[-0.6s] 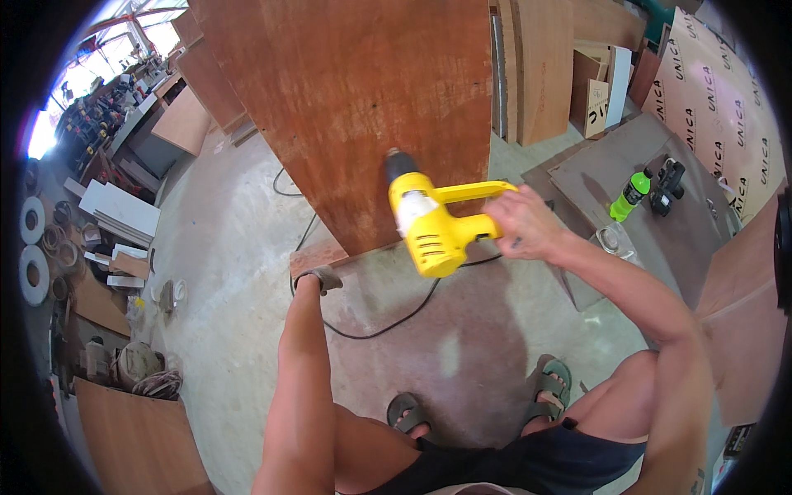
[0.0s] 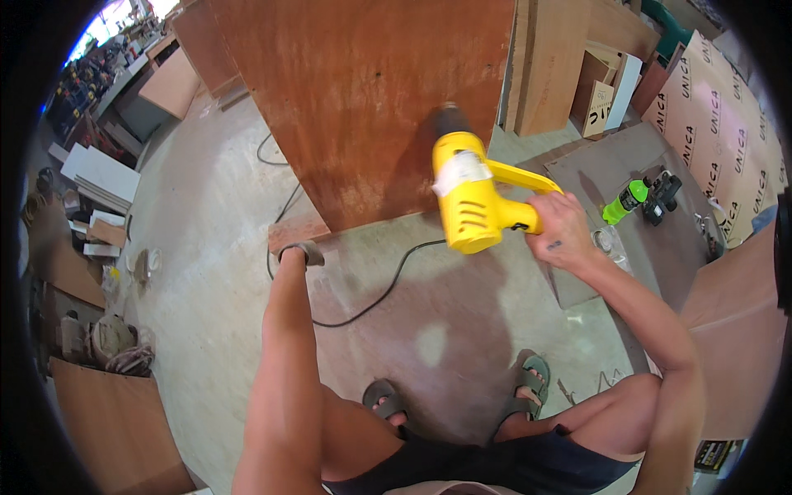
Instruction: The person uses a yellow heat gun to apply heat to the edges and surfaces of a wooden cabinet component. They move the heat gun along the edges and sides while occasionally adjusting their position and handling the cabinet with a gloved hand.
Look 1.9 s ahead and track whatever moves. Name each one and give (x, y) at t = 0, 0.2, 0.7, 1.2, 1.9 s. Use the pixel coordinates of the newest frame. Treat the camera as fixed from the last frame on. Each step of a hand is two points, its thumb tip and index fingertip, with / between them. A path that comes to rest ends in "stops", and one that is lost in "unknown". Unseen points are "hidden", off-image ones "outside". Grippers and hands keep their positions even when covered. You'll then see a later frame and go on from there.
yellow heat gun: (473, 192) (498, 205) (394, 253) (487, 234) (359, 280)
left hand: (321, 265)/(312, 257) (336, 259)/(327, 252) (310, 272)/(301, 268) (332, 260)/(323, 256) (297, 282)/(288, 281)
right hand: (533, 230)/(528, 206) (545, 246)/(543, 221) (465, 266)/(456, 251) (536, 260)/(532, 243) (420, 275)/(414, 266)

